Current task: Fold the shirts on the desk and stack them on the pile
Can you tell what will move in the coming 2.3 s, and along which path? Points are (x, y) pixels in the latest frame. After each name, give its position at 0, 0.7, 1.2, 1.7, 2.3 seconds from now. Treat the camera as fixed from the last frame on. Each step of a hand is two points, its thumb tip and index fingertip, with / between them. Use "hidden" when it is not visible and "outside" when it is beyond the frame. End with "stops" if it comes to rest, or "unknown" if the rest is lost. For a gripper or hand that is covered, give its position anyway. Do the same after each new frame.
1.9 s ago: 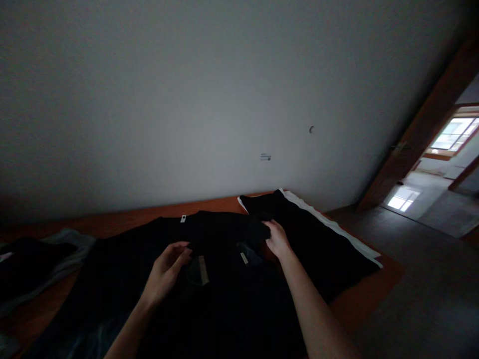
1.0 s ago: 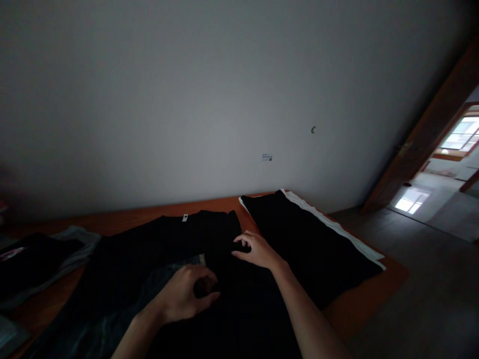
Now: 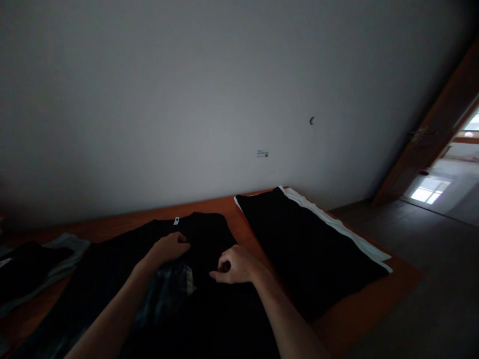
black T-shirt with blue-grey print: (172, 294) (174, 290) (172, 291) (169, 307) (162, 324)
right hand: (212, 277)/(219, 277) (208, 275)/(221, 280) (211, 273)/(223, 280) (221, 267)/(221, 280) (199, 281)/(197, 255)

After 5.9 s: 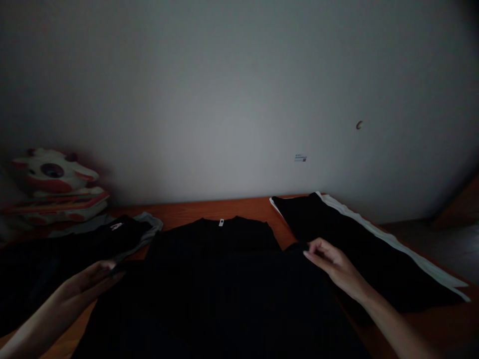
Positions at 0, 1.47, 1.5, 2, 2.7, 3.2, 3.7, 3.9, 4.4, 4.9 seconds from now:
black T-shirt with blue-grey print: (217, 289) (219, 264) (219, 266) (219, 288) (226, 299) (227, 279) (231, 275) (233, 268) (229, 277) (227, 281)
right hand: (306, 250)/(312, 255) (314, 299)/(300, 276) (315, 297)/(301, 278) (343, 306)/(317, 306) (230, 269)/(229, 248) (226, 255)/(226, 243) (233, 250)/(230, 241) (236, 246)/(233, 238) (250, 240)/(256, 227) (260, 236)/(268, 226)

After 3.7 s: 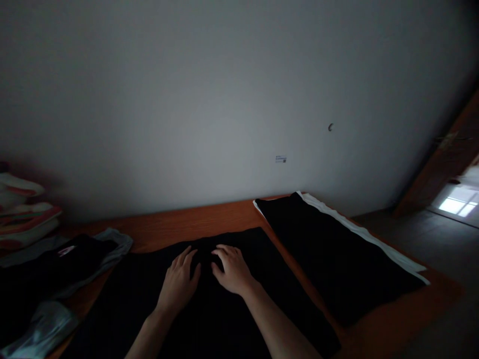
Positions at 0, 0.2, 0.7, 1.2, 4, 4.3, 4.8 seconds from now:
black T-shirt with blue-grey print: (206, 299) (206, 294) (204, 299) (204, 304) (313, 247) (298, 233) (298, 233)
left hand: (197, 263)/(196, 251) (191, 256)/(190, 247) (162, 274)/(167, 260) (136, 282)/(146, 267) (294, 193)/(291, 184) (260, 251)/(261, 248) (161, 295)/(164, 284)
right hand: (213, 264)/(210, 253) (217, 259)/(214, 250) (232, 249)/(239, 234) (244, 244)/(252, 232) unknown

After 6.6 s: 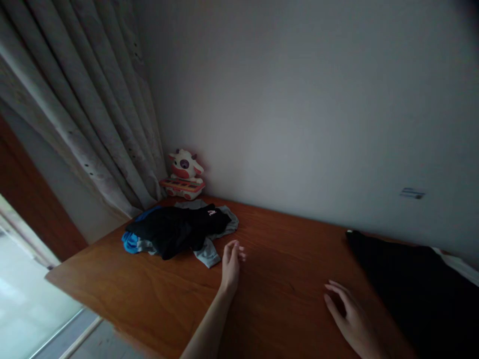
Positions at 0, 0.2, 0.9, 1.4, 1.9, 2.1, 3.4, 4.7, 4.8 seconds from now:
black T-shirt with pink PA logo: (177, 227) (177, 227) (177, 227) (180, 227) (196, 219) (264, 237) (321, 292) (305, 305) (305, 304)
left hand: (237, 243)/(237, 243) (234, 244)/(234, 243) (196, 243)/(197, 236) (195, 238)/(184, 229) (215, 203)/(211, 207) (280, 225)/(270, 223) unknown
right hand: (326, 295)/(325, 288) (328, 295)/(324, 293) (330, 297)/(325, 296) (331, 296)/(325, 295) (331, 294)/(326, 294) (338, 291)/(332, 284) (376, 259)/(382, 266) (364, 287)/(366, 287) (371, 283)/(369, 281)

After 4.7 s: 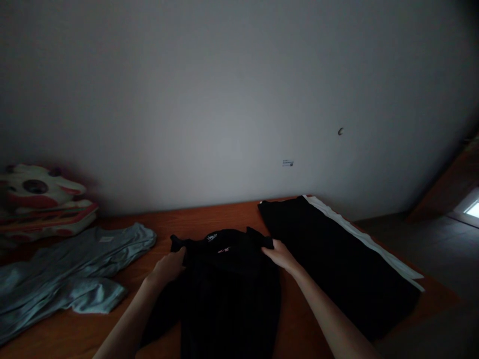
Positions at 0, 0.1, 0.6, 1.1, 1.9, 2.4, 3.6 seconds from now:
black T-shirt with pink PA logo: (225, 289) (224, 288) (225, 281) (223, 284) (220, 285) (219, 277) (218, 265)
left hand: (185, 263)/(187, 262) (184, 260)/(188, 265) (178, 260)/(173, 256) unknown
right hand: (262, 248)/(263, 247) (265, 243)/(264, 242) (289, 231)/(289, 225) (294, 235)/(295, 227) (254, 248)/(255, 242) (258, 228)/(255, 227) (241, 211)/(244, 201)

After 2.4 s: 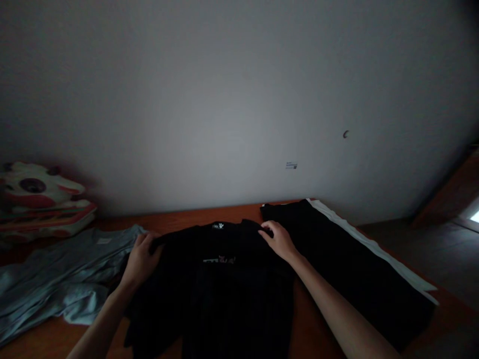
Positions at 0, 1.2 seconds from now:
black T-shirt with pink PA logo: (221, 284) (219, 272)
left hand: (163, 244)/(163, 239) (173, 219)/(168, 213)
right hand: (261, 233)/(259, 232) (245, 214)/(247, 204)

